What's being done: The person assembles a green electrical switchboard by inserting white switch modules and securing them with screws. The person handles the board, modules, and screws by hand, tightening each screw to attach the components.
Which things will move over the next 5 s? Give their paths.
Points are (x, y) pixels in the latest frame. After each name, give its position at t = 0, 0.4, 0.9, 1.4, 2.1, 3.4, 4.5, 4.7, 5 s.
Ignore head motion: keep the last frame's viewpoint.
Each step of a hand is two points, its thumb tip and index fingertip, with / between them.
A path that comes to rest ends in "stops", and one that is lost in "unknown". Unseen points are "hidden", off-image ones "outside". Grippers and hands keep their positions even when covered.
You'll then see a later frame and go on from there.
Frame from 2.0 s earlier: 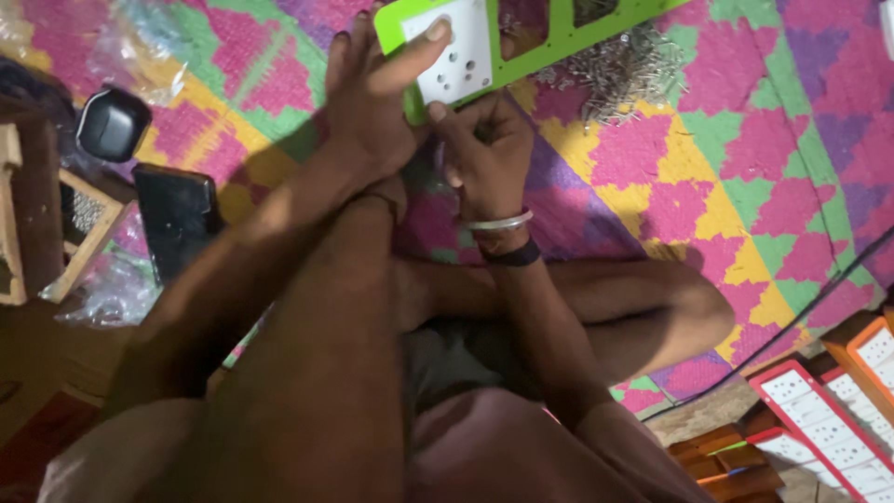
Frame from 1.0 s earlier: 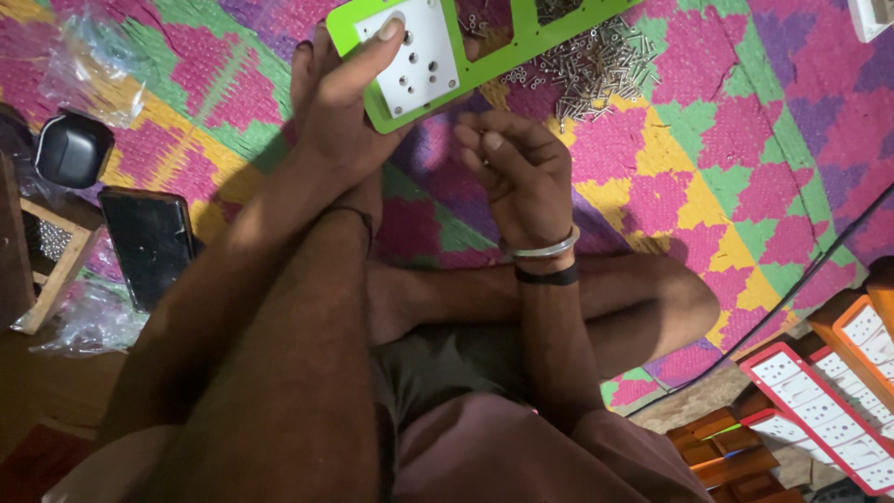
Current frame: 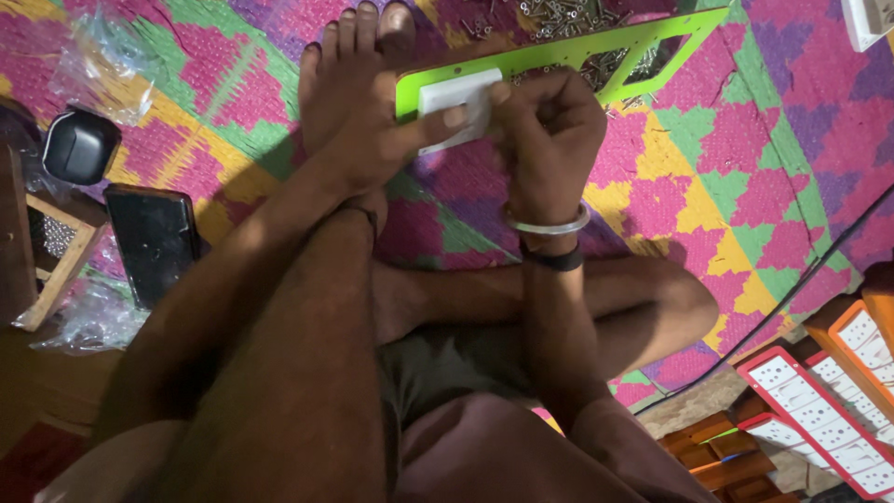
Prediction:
green switchboard plate: (573, 56) (566, 70) (573, 62) (532, 41) (547, 41) (551, 50) (617, 83) stops
white five-pin socket module: (458, 109) (453, 111) (460, 110) (425, 80) (444, 82) (440, 86) (468, 100) (462, 99) (461, 103)
small metal screw: (493, 87) (488, 85) (493, 82) (450, 31) (469, 38) (469, 39) (497, 62) (490, 62) (489, 66)
left hand: (457, 122)/(455, 70) (461, 114)/(404, 48) (451, 109)/(439, 54) (429, 114)/(410, 45) (426, 106)/(399, 23) (442, 118)/(415, 39) (413, 80)/(417, 54) (418, 78)/(430, 73) (421, 77)/(430, 58)
right hand: (503, 86)/(515, 97) (502, 90)/(500, 99) (516, 88)/(523, 92) (535, 145)/(523, 93) (508, 96)/(509, 93) (566, 92)/(536, 130) (607, 113)/(577, 122) (603, 113)/(571, 121) (598, 118)/(573, 126)

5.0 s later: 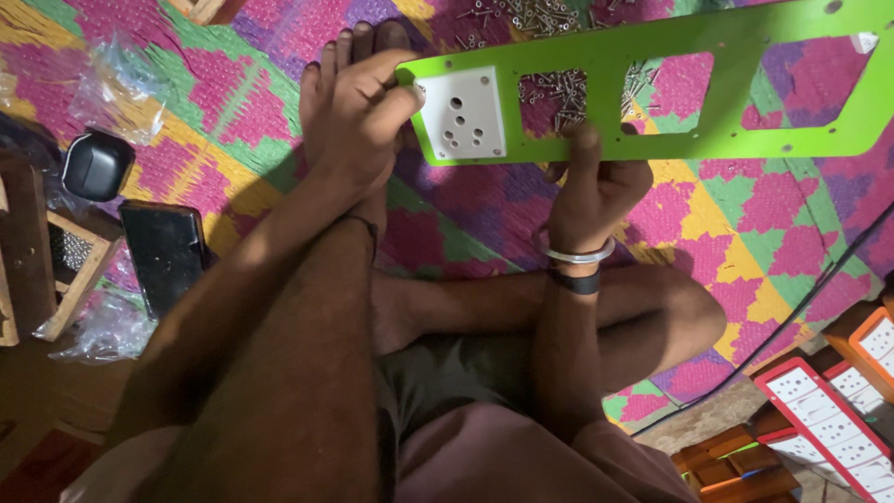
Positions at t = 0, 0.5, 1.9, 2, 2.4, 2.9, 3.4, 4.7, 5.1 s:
green switchboard plate: (605, 98) (632, 105) (491, 12) (464, 23) (491, 32) (536, 29) (524, 31) (472, 19) (574, 33)
white five-pin socket module: (458, 115) (504, 126) (410, 90) (410, 78) (418, 92) (458, 86) (453, 87) (416, 86) (466, 107)
small metal screw: (485, 80) (534, 87) hidden hidden hidden hidden hidden hidden hidden
left hand: (418, 91)/(429, 73) (494, 202)/(520, 122) (353, 71)/(407, 56) (357, 71)/(405, 67) (362, 70)/(416, 61) (452, 135)/(417, 73) (458, 131)/(410, 64) (433, 129)/(422, 87) (436, 137)/(434, 88)
right hand: (591, 127)/(567, 135) (647, 130)/(605, 151) (619, 141)/(619, 127) (635, 123)/(636, 115) (615, 124)/(620, 120) (506, 106)/(503, 102) (493, 111)/(500, 99) (636, 114)/(639, 118) (538, 101)/(540, 93)

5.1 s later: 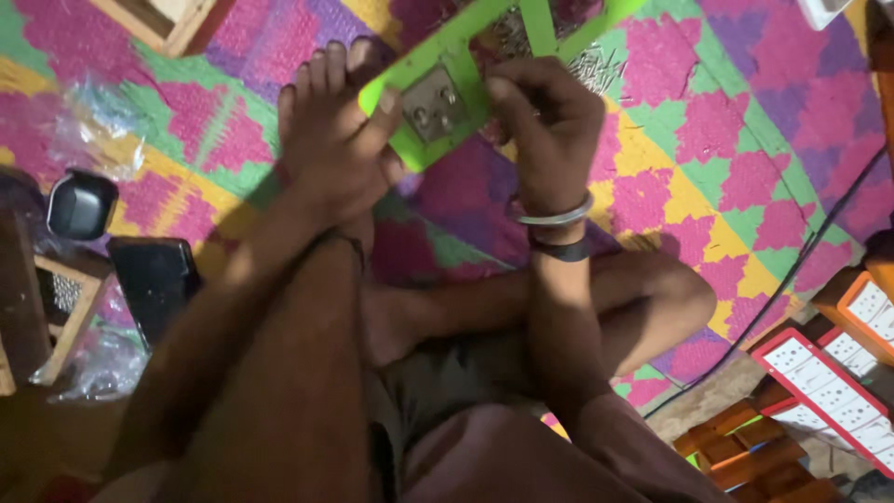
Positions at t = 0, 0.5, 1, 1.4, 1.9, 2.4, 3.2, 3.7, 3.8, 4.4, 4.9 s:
green switchboard plate: (535, 25) (550, 50) (551, 53) (553, 48) (557, 42) (553, 51) (559, 57) (550, 62) (551, 63) (597, 53) (567, 32)
white five-pin socket module: (432, 105) (451, 123) (456, 122) (457, 118) (459, 113) (450, 126) (455, 122) (456, 126) (455, 127) (486, 101) (470, 71)
left hand: (404, 136)/(398, 87) (430, 118)/(425, 84) (436, 122)/(454, 77) (437, 121)/(458, 73) (434, 132)/(438, 76) (427, 116)/(389, 75) (445, 131)/(468, 87) (435, 133)/(428, 85) (435, 131)/(412, 76) (445, 132)/(447, 72) (423, 109)/(409, 60)
right hand: (503, 96)/(505, 88) (477, 91)/(480, 84) (482, 91)/(488, 81) (494, 75)/(498, 86) (491, 78)/(512, 89) (529, 79)/(546, 76) (495, 96)/(533, 84) (543, 82)/(567, 62) (542, 86)/(566, 68) (581, 71)/(611, 61) (616, 68)/(641, 48)

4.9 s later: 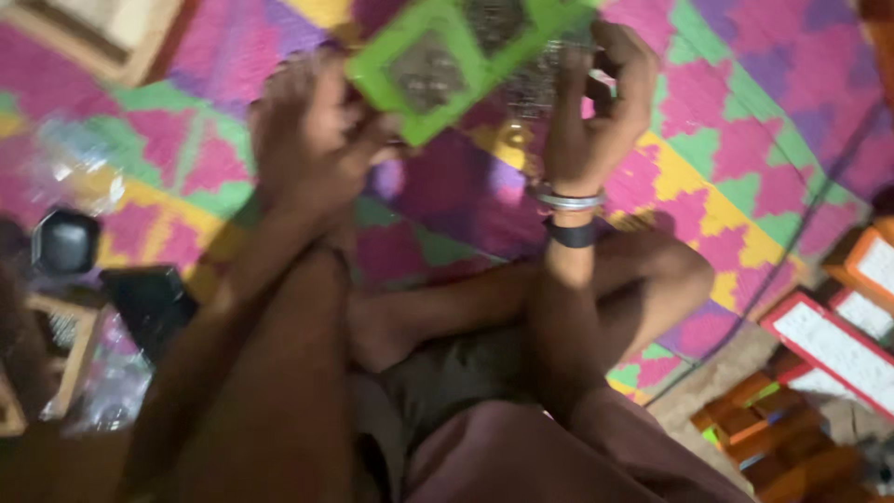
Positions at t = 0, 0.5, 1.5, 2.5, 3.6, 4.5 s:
green switchboard plate: (517, 21) (368, 24) (420, 25) (397, 23) outside outside
white five-pin socket module: (425, 73) (360, 47) (405, 45) (387, 37) (346, 10) (375, 26)
left hand: (381, 117)/(361, 69) (355, 98)/(314, 69) (393, 103)/(341, 53) (387, 99)/(342, 50) (355, 82)/(313, 39) (369, 87)/(321, 32)
right hand: (573, 52)/(595, 28) (557, 36)/(563, 35) (431, 94)/(427, 91) (416, 130)/(418, 106) outside outside

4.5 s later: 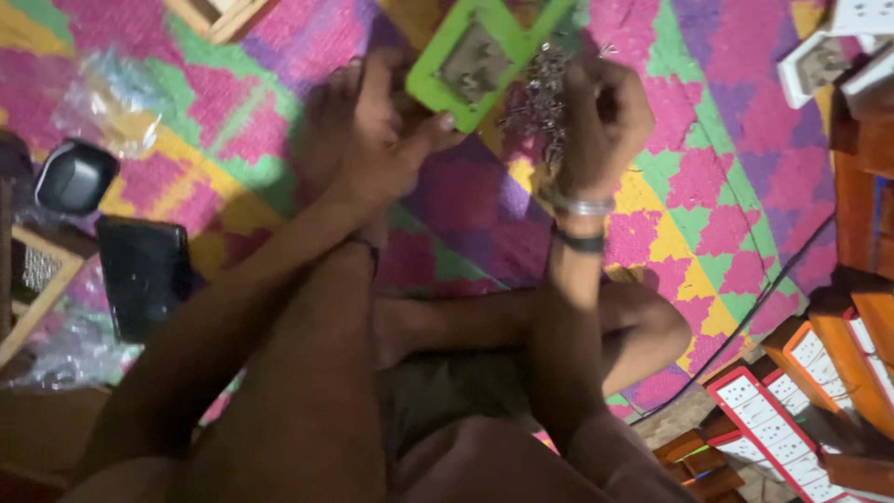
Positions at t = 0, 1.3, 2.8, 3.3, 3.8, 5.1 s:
green switchboard plate: (510, 28) (577, 37) (581, 50) (567, 62) (633, 93) (578, 80)
white five-pin socket module: (475, 64) (509, 90) (506, 104) (497, 106) (481, 133) (460, 122)
left hand: (452, 116)/(423, 56) (465, 145)/(455, 83) (461, 155)/(464, 93) (439, 153)/(448, 110) (496, 187)/(493, 50) (485, 156)/(456, 48)
right hand: (574, 67)/(575, 65) (484, 106)/(489, 98) (488, 112)/(527, 109) (607, 106)/(599, 91) (603, 133)/(626, 99) (739, 101)/(809, 71)

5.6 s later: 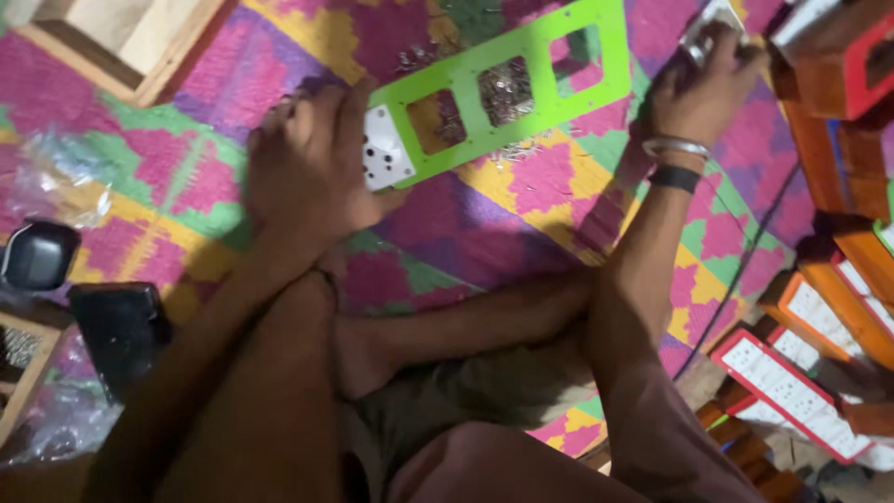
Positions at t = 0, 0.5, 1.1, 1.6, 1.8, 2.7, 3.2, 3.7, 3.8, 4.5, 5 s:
green switchboard plate: (489, 101) (478, 112) (477, 122) (473, 130) (471, 126) (498, 134) (491, 132) (489, 126) (492, 129) (497, 126) (457, 102)
white five-pin socket module: (383, 148) (371, 155) (379, 161) (380, 174) (379, 168) (396, 170) (388, 166) (389, 160) (391, 161) (388, 141) (355, 123)
white rocker switch module: hidden hidden hidden (685, 18) (607, 87) (482, 158) (443, 155) (440, 141) (444, 144) (439, 134) (399, 100)
white socket module with grey back: (712, 31) (688, 52) (694, 76) (694, 76) (694, 76) (694, 76) (694, 76) (694, 76) (694, 76) (694, 76) hidden
left hand: (396, 191)/(353, 84) (394, 194)/(355, 84) (391, 201)/(361, 92) (392, 212)/(360, 105) (392, 211)/(358, 106) (392, 199)/(385, 113) (398, 202)/(380, 115) (394, 205)/(373, 104) (394, 196)/(373, 104) (418, 176)/(374, 83) (391, 149)/(324, 67)
right hand: (677, 81)/(729, 18) (660, 62)/(719, 31) (694, 16)/outside (680, 49)/(702, 11) (602, 121)/(629, 78) (516, 154)/(515, 130) (436, 189)/(457, 126) (514, 154)/(539, 144) (552, 147)/(544, 159) (564, 133)/(528, 147) (526, 128)/(544, 114)

